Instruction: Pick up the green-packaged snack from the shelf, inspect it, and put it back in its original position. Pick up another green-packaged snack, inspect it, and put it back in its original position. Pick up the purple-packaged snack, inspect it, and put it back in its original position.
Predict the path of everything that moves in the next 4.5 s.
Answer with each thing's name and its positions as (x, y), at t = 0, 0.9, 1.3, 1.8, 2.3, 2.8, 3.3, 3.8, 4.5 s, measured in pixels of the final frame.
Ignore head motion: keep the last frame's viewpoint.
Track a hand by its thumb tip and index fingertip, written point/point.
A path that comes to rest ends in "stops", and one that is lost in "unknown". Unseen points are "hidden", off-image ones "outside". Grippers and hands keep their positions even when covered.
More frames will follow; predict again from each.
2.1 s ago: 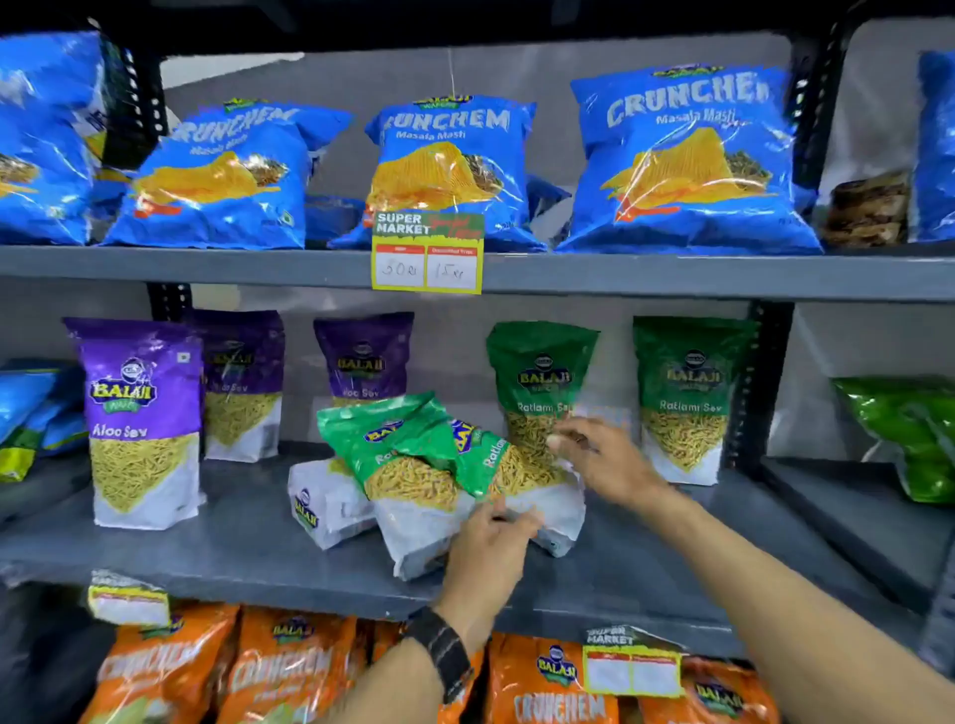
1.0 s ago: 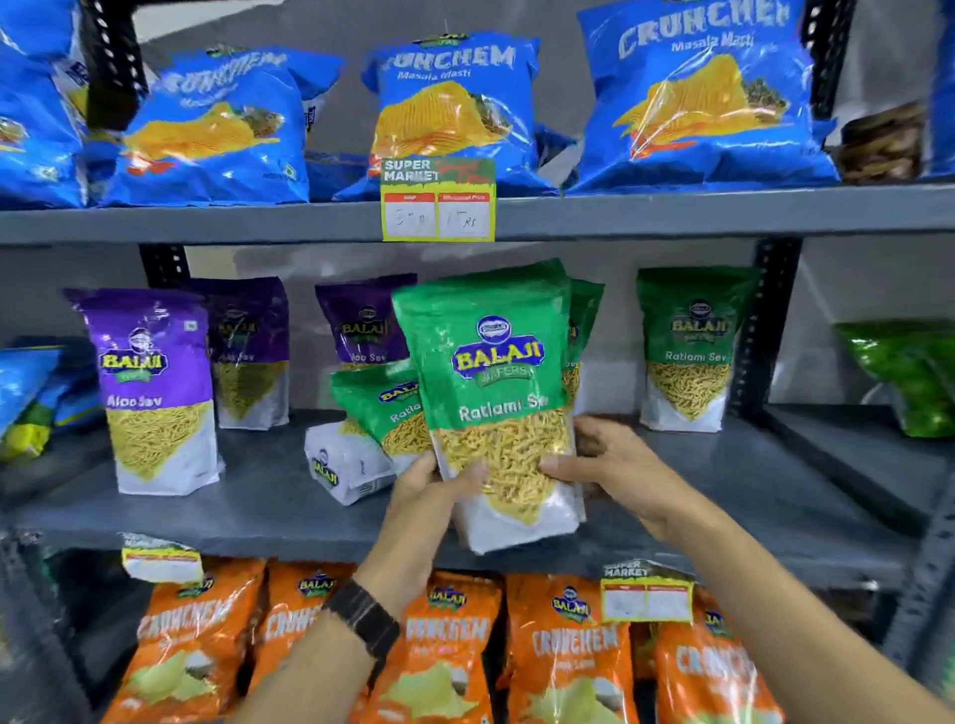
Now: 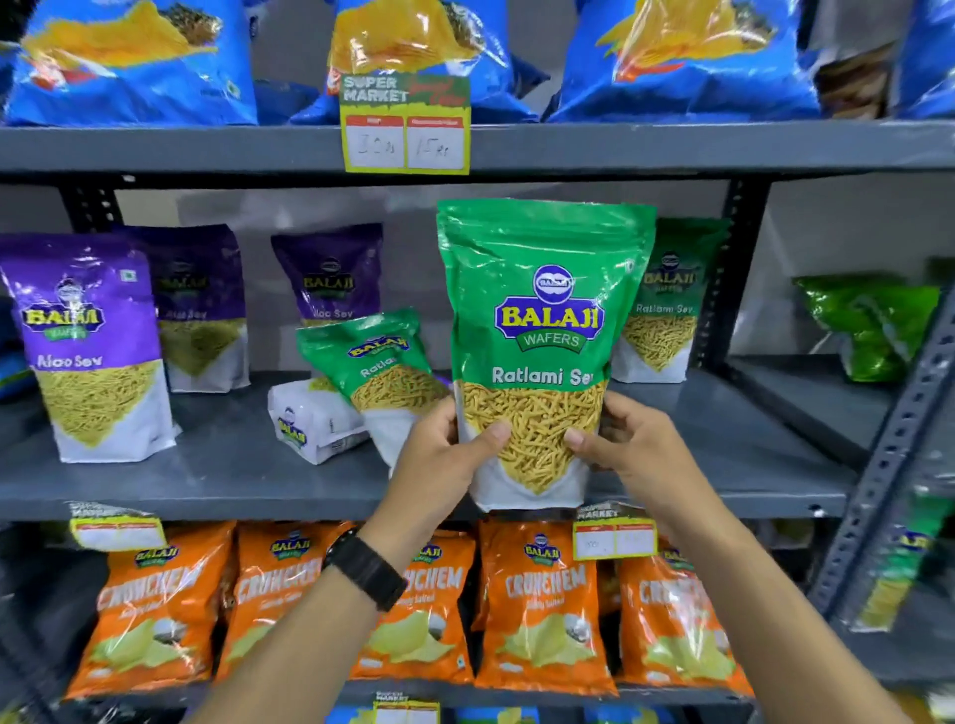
green Ratlami Sev pouch: (536, 355) (673, 339) stops
green Ratlami Sev pouch: (384, 382) (384, 382) (384, 382) (373, 393) (356, 401) (345, 456) (420, 376) (491, 340) (486, 341)
purple Aloo Sev pouch: (321, 417) (321, 417) (321, 417) (321, 417) (321, 417) (321, 417) (321, 417) (321, 417) (347, 408)
left hand: (502, 429)/(503, 419) (618, 393)/(590, 364) (386, 378)/(389, 369) (384, 400)/(389, 416) (348, 486)/(346, 444) (326, 560)/(327, 503) (399, 469)/(397, 424) (467, 411)/(460, 379) (318, 388)/(306, 402)
right hand: (566, 433)/(562, 405) (681, 400)/(708, 391) (478, 392)/(489, 371) (418, 398)/(438, 408) (409, 487)/(429, 445) (389, 567)/(407, 512) (456, 473)/(475, 430) (505, 408)/(526, 383) (349, 402)/(364, 414)

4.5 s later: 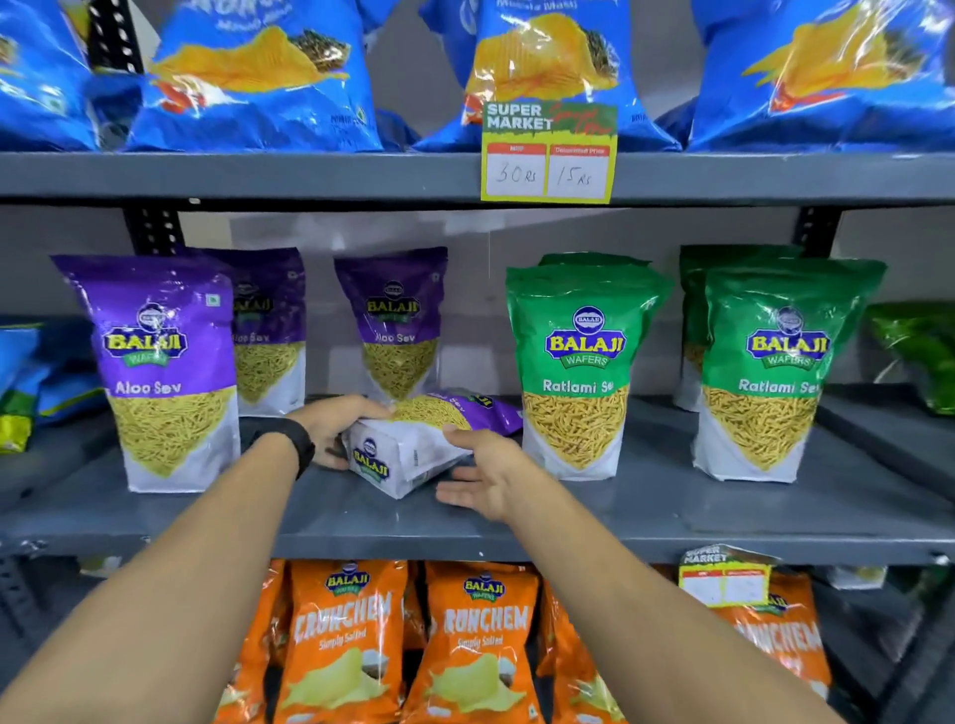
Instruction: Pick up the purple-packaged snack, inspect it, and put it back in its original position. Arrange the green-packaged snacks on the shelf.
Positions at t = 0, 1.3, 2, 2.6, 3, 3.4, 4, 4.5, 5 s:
green Ratlami Sev pouch: (579, 372) (579, 372) (579, 372) (579, 372) (579, 372) (579, 372) (573, 378) (623, 378) (637, 375)
purple Aloo Sev pouch: (424, 437) (381, 448) (366, 357) (367, 369) (354, 376) stops
left hand: (395, 416)/(382, 431) (360, 613)/(316, 531) (354, 460)/(325, 410) (362, 440)/(342, 404) (345, 429)/(329, 408) (339, 429)/(314, 401) (546, 436)/(522, 399) (598, 431)/(596, 413) (646, 419)/(638, 402)
right hand: (437, 433)/(443, 444) (446, 602)/(455, 487) (405, 454)/(418, 387) (392, 458)/(408, 413) (371, 464)/(389, 412) (382, 476)/(409, 414) (590, 446)/(610, 417) (642, 438)/(653, 431) (758, 443)/(770, 421)

